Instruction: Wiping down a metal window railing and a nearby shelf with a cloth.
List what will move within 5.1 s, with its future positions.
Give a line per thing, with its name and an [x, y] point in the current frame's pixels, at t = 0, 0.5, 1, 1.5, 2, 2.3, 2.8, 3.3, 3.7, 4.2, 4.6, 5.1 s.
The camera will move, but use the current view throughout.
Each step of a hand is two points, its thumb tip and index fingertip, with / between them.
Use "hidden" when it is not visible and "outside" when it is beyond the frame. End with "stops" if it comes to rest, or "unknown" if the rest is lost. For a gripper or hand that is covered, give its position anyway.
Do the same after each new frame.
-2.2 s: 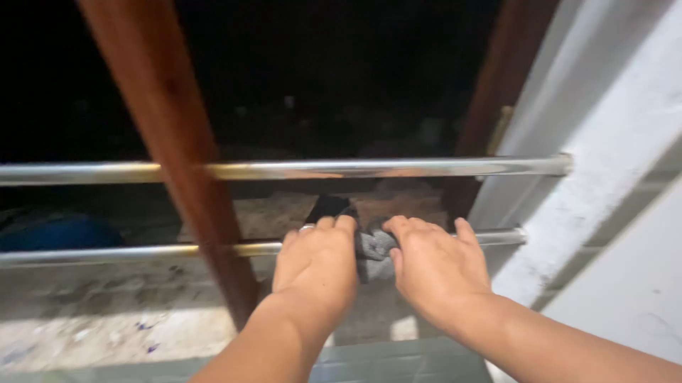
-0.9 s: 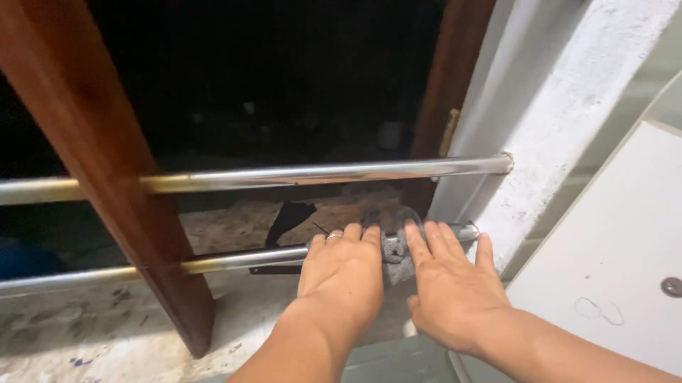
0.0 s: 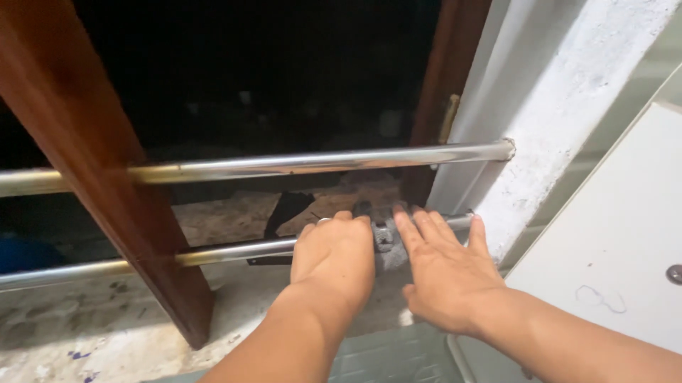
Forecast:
gray cloth: [384, 236] [292, 236] [378, 241] [305, 205] [417, 174] [369, 176] [465, 204] [558, 294] [567, 292] [600, 309] [621, 341] outside
left hand: [352, 251]/[362, 239] [260, 266]/[278, 221] [342, 257]/[354, 237] [268, 200]/[268, 192] [385, 157]/[387, 149] [324, 163]/[331, 153] [439, 169]/[424, 151] [580, 313]/[559, 278] [593, 337]/[574, 302] [612, 350]/[589, 292] [605, 314]/[553, 262] outside/[668, 282]
right hand: [411, 290]/[405, 210] [311, 313]/[303, 228] [392, 283]/[388, 215] [329, 189]/[323, 184] [454, 165]/[436, 165] [409, 157]/[391, 165] [478, 227]/[457, 212] [523, 353]/[479, 357] [561, 352]/[510, 350] outside/[573, 373] outside/[564, 373] outside

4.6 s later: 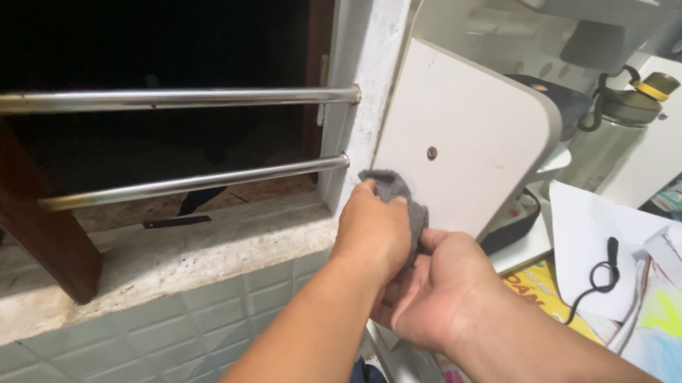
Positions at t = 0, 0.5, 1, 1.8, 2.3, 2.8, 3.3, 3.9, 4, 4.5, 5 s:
gray cloth: [405, 209] [439, 208] [496, 169] [477, 175] [474, 176] [461, 179] [427, 215] [442, 108] [450, 105] [439, 95] [425, 115]
left hand: [398, 194]/[376, 173] [446, 191]/[425, 163] [502, 146]/[461, 135] [479, 151]/[438, 144] [485, 156]/[444, 150] [471, 157]/[432, 151] [431, 195]/[400, 191] [433, 77]/[407, 81] [445, 74]/[418, 85] [439, 68]/[414, 78] [415, 98]/[393, 97]
right hand: [415, 233]/[368, 232] [435, 234]/[397, 237] [486, 202]/[424, 214] [492, 181]/[398, 225] [493, 179]/[393, 224] [481, 176]/[389, 232] [438, 212]/[373, 259] [447, 107]/[359, 162] [455, 109]/[363, 158] [440, 89]/[351, 141] [414, 106]/[345, 158]

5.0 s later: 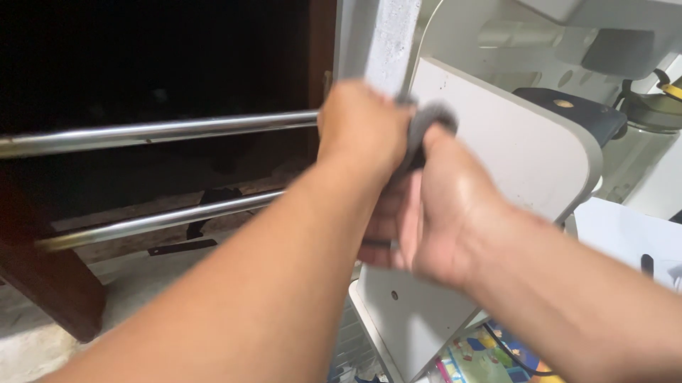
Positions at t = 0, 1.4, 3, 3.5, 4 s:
gray cloth: [424, 126] [369, 296] [387, 360] outside outside
left hand: [413, 109]/[392, 109] [352, 273]/[341, 257] [371, 360]/[362, 325] outside outside
right hand: [411, 118]/[346, 172] [363, 313]/[343, 327] outside unknown

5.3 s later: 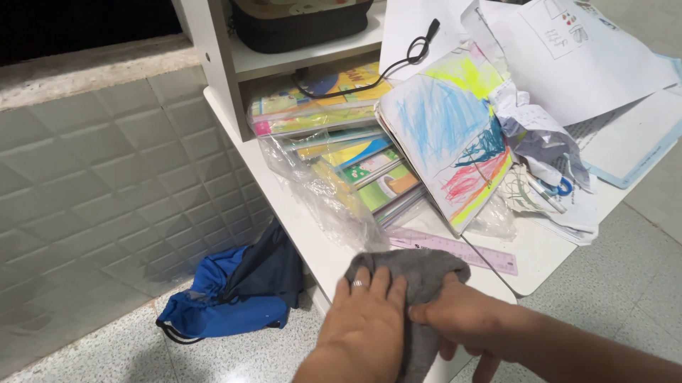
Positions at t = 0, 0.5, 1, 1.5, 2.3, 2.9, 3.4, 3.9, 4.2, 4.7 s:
gray cloth: [416, 287] [407, 292] [354, 297] [112, 258] outside outside outside outside outside outside
left hand: [390, 322]/[391, 275] [398, 332]/[387, 315] [342, 314]/[328, 285] [92, 276]/[125, 231] outside outside outside outside outside outside
right hand: [407, 307]/[449, 287] [434, 348]/[438, 340] [354, 343]/[364, 350] [82, 266]/[105, 296] outside outside outside outside outside outside

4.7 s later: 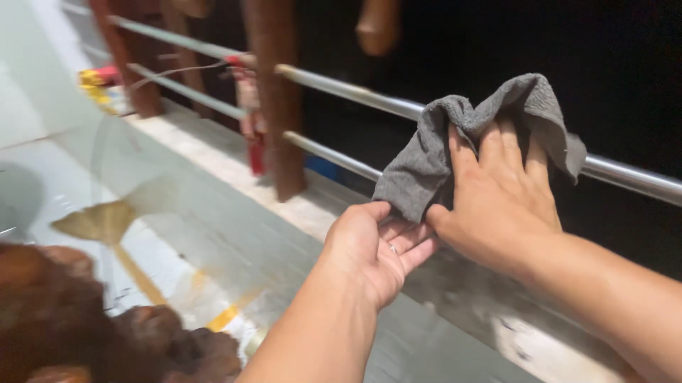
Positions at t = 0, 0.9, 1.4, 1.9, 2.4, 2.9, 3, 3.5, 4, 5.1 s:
gray cloth: [469, 138] [316, 95] [357, 120] [306, 91] [396, 121] [330, 86] [324, 84] [407, 116] [360, 93] [310, 17]
left hand: [386, 205]/[413, 200] [262, 133]/[283, 130] [277, 107]/[296, 103] [241, 109]/[257, 107] [326, 112]/[339, 112] [300, 95]/[316, 96] [294, 92]/[312, 95] [373, 112]/[378, 117] [335, 103]/[326, 85] [265, 17]/[287, 9]
right hand: [430, 213]/[459, 118] [312, 165]/[320, 108] [349, 195]/[362, 127] [307, 157]/[311, 107] [361, 201]/[381, 133] [317, 169]/[316, 114] [311, 167]/[311, 117] [374, 206]/[387, 152] [345, 188]/[346, 139] [289, 112]/[305, 32]

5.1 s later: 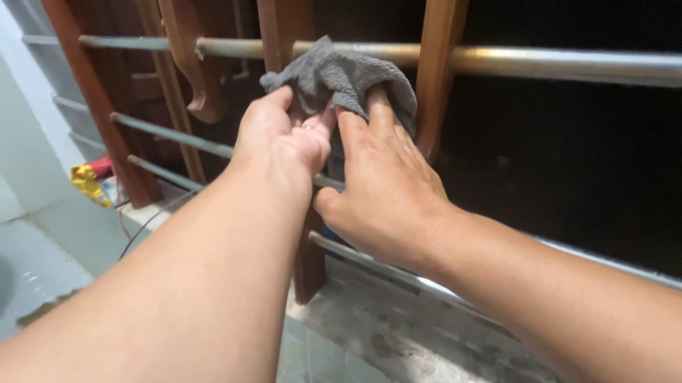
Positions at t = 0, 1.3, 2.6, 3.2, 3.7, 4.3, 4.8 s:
gray cloth: [341, 83] [334, 63] [337, 69] [353, 93] [358, 105] [358, 173] [351, 156]
left hand: [283, 86]/[307, 76] [302, 77]/[327, 79] [287, 86]/[305, 85] [328, 84]/[345, 87] [323, 72]/[348, 76] [293, 157]/[308, 151] [299, 161]/[314, 154]
right hand: [330, 195]/[343, 100] [339, 149]/[343, 88] [322, 168]/[334, 98] [312, 191]/[340, 133] [328, 223]/[349, 151] [341, 253]/[360, 200] [329, 240]/[334, 193]

